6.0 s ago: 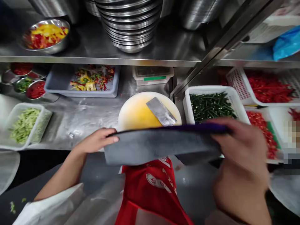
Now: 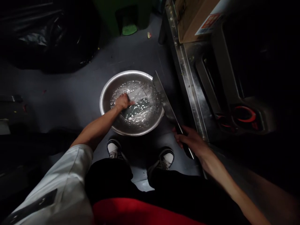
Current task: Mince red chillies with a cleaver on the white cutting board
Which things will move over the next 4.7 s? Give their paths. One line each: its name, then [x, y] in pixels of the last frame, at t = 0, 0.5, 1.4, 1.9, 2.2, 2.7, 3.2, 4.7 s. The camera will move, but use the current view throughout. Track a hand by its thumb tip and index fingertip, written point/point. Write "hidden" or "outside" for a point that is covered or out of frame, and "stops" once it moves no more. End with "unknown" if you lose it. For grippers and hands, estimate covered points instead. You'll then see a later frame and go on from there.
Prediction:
black-handled cleaver: [168, 105] [160, 115] [140, 109] [139, 108] [144, 107] [145, 123] [155, 104] [164, 105]
white and red whetstone: [136, 95] [132, 108] [103, 125] [106, 124] [112, 118] [124, 116] [122, 120] [116, 115]
left hand: [134, 103]/[127, 97] [135, 109]/[133, 106] [97, 119]/[110, 118] [91, 118]/[114, 117] [102, 113]/[120, 113] [117, 109]/[130, 112] [123, 118]/[123, 115] [118, 113]/[114, 113]
right hand: [174, 136]/[171, 130] [171, 140]/[170, 140] [145, 123]/[147, 121] [142, 121]/[145, 121] [153, 129]/[155, 126] [156, 141]/[161, 141] [160, 124]/[163, 126] [165, 126]/[169, 128]

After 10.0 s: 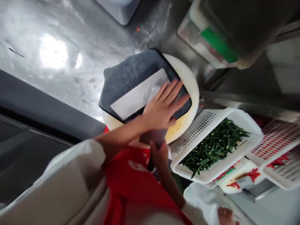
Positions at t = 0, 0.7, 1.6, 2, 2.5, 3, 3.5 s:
black-handled cleaver: [156, 122] [154, 120] [152, 127] [164, 97] [159, 109] [165, 97] [161, 105]
left hand: [177, 104]/[187, 83] [179, 98]/[193, 69] [178, 101]/[193, 75] [183, 93]/[200, 67] [180, 97]/[196, 74] [183, 93]/[192, 77] [182, 89]/[197, 71]
right hand: [158, 127]/[160, 126] [156, 123]/[159, 125] [155, 126]/[160, 128] [157, 121]/[160, 122] [160, 123]/[162, 124] [174, 104]/[173, 107] [160, 117]/[164, 121]

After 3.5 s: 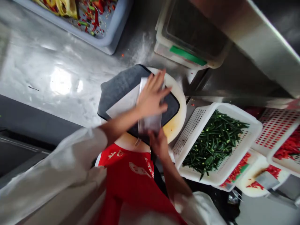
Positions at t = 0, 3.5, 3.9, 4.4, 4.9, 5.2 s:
black-handled cleaver: [150, 112] [150, 107] [133, 110] [117, 129] [126, 108] [126, 110]
left hand: [164, 97]/[173, 81] [165, 98]/[172, 79] [134, 88]/[130, 64] [116, 111]/[119, 94] [118, 108]/[118, 87] [118, 106]/[119, 86]
right hand: [151, 123]/[156, 126] [150, 123]/[153, 124] [139, 137]/[140, 121] [113, 146]/[127, 133] [110, 140]/[125, 128] [110, 139]/[124, 129]

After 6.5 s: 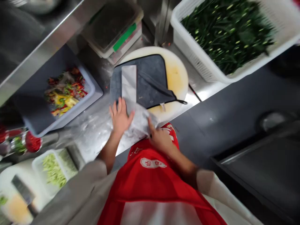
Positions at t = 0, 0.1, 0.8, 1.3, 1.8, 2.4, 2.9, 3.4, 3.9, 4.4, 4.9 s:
black-handled cleaver: [140, 119] [142, 123] [138, 106] [140, 112] [142, 109] [145, 117] [136, 95] [144, 118] [135, 98] [139, 110] [137, 100]
left hand: [133, 106]/[123, 95] [134, 108]/[124, 96] [133, 104]/[123, 92] [134, 102]/[123, 91] [135, 103]/[124, 92] [137, 104]/[125, 93] [133, 99]/[120, 91] [133, 105]/[120, 97] [127, 100]/[113, 94] [128, 100]/[114, 94] [128, 98]/[115, 92]
right hand: [152, 132]/[149, 114] [151, 133]/[149, 116] [151, 128]/[149, 110] [152, 128]/[149, 110] [152, 126]/[150, 109] [154, 128]/[152, 111] [154, 120]/[149, 103] [155, 125]/[147, 111] [152, 118]/[144, 103] [152, 120]/[143, 105] [152, 120]/[145, 102]

